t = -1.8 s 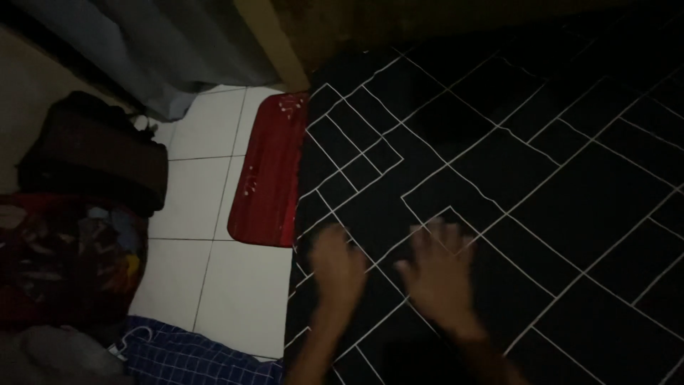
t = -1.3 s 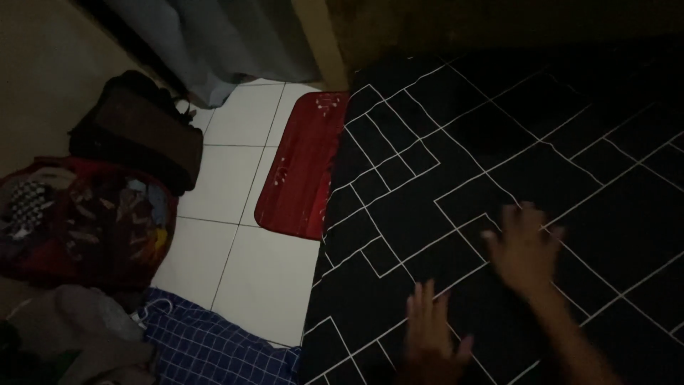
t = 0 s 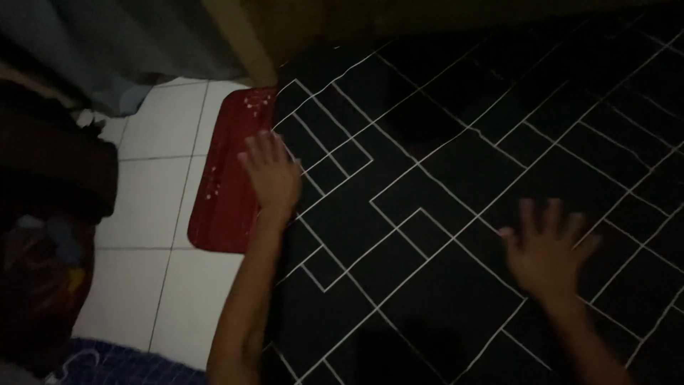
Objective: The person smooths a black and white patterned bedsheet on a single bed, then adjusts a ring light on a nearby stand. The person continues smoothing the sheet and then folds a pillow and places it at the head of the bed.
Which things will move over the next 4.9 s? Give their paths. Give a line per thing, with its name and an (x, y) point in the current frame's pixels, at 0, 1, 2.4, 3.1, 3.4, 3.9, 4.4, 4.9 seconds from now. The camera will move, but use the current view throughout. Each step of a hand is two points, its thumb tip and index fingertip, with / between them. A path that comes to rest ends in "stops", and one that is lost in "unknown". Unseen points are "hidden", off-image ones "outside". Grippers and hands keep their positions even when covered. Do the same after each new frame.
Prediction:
left hand: (300, 161)/(275, 136) (342, 67)/(316, 58) (359, 292)/(338, 254) (242, 352)/(202, 346) (212, 353)/(208, 360) (229, 343)/(212, 333) outside outside
right hand: (505, 231)/(529, 203) (455, 220)/(477, 191) (469, 310)/(499, 275) (275, 378)/(299, 324) (265, 325)/(290, 280) (271, 383)/(265, 338) outside outside

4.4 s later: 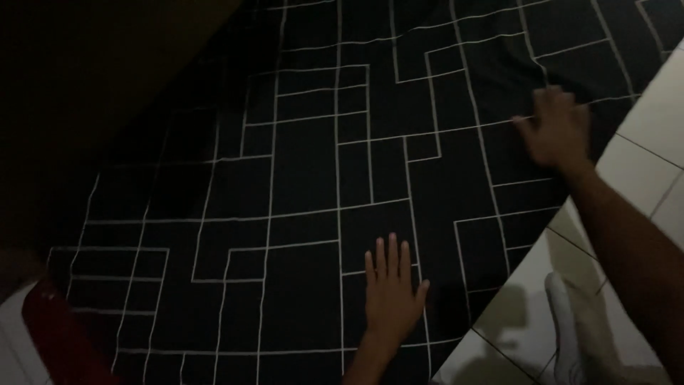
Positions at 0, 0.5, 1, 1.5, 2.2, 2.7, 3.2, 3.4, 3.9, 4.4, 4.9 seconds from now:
left hand: (428, 282)/(402, 244) (485, 289)/(474, 237) (462, 242)/(454, 196) (494, 252)/(477, 204) (546, 216)/(533, 171) (600, 100)/(582, 61) (614, 61)/(591, 28) (613, 55)/(593, 21) (613, 71)/(595, 36) (607, 79)/(589, 45) (606, 74)/(587, 40)
right hand: (516, 122)/(537, 93) (487, 170)/(486, 136) (481, 187)/(479, 154) (605, 87)/(630, 68) (521, 90)/(531, 66) (625, 5)/outside unknown

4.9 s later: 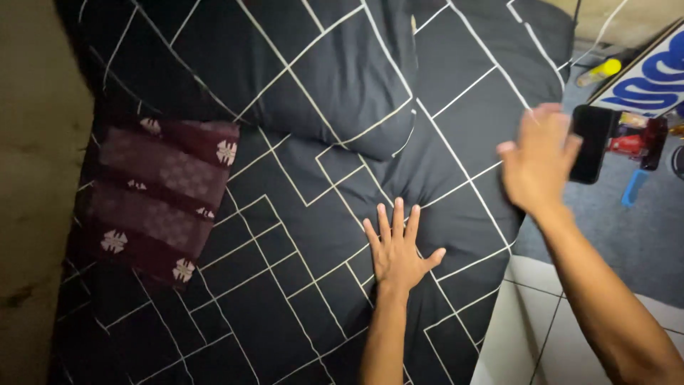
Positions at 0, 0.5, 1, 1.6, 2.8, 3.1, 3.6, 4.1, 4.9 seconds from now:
left hand: (441, 249)/(411, 204) (441, 257)/(409, 213) (385, 327)/(354, 295) outside outside (593, 357)/(582, 317) (665, 337)/(653, 278) outside outside
right hand: (492, 155)/(517, 119) (490, 331)/(494, 312) (478, 300)/(490, 270) outside/(448, 373) outside (671, 376)/(683, 329) outside outside outside

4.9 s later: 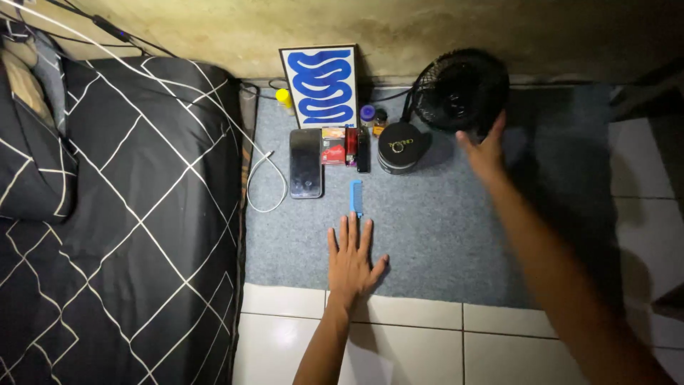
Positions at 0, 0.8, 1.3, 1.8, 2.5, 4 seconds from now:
left hand: (386, 257)/(367, 220) (386, 254)/(367, 216) (381, 250)/(363, 215) (374, 248)/(355, 213) (402, 241)/(389, 211) (378, 247)/(367, 213)
right hand: (458, 134)/(503, 105) (447, 179)/(468, 156) (437, 181)/(465, 159) (471, 181)/(503, 163) (410, 233)/(423, 201) (413, 226)/(429, 195)

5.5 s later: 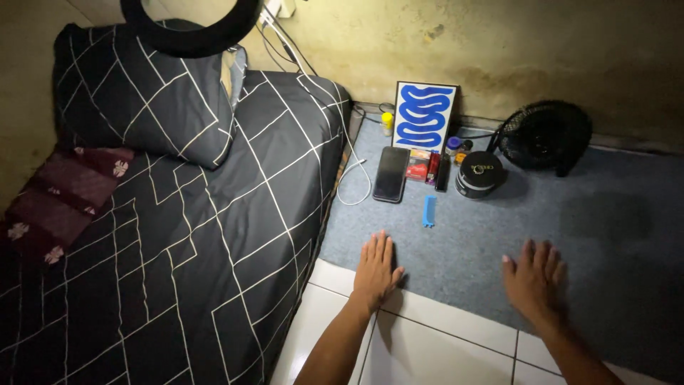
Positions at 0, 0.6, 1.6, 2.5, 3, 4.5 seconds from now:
black ring light with stand: (190, 13) (190, 13) (273, 129) (278, 124) (280, 122) (331, 198)
left hand: (403, 267)/(388, 237) (267, 196)/(255, 180) (278, 170)/(264, 164) (288, 161)/(283, 156) (290, 165)/(286, 159) (273, 259)/(288, 258)
right hand: (501, 259)/(525, 238) (422, 236)/(426, 201) (337, 134)/(345, 106) (335, 138)/(346, 133) (340, 139)/(352, 125) (360, 147)/(362, 134)

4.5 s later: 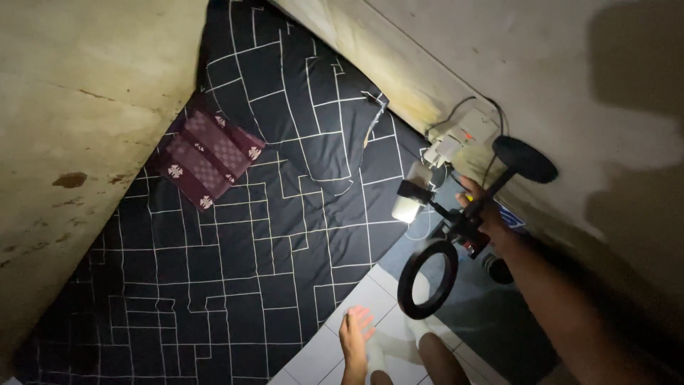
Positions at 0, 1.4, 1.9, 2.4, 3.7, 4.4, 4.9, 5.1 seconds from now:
black ring light with stand: (429, 278) (428, 279) (398, 272) (398, 262) (372, 263) (397, 255) (397, 250) (361, 275)
left hand: (350, 310)/(360, 304) (361, 321)/(367, 317) (378, 305)/(380, 285) (378, 305)/(382, 295) (365, 294)/(366, 287) (380, 293)/(379, 289) (379, 288)/(369, 270) (367, 307)/(351, 281)
right hand: (457, 197)/(461, 179) (442, 228)/(435, 248) (428, 240)/(422, 230) (451, 229)/(443, 223) (422, 193)/(417, 194) (446, 182)/(440, 185) (451, 180)/(443, 183) (456, 223)/(462, 214)

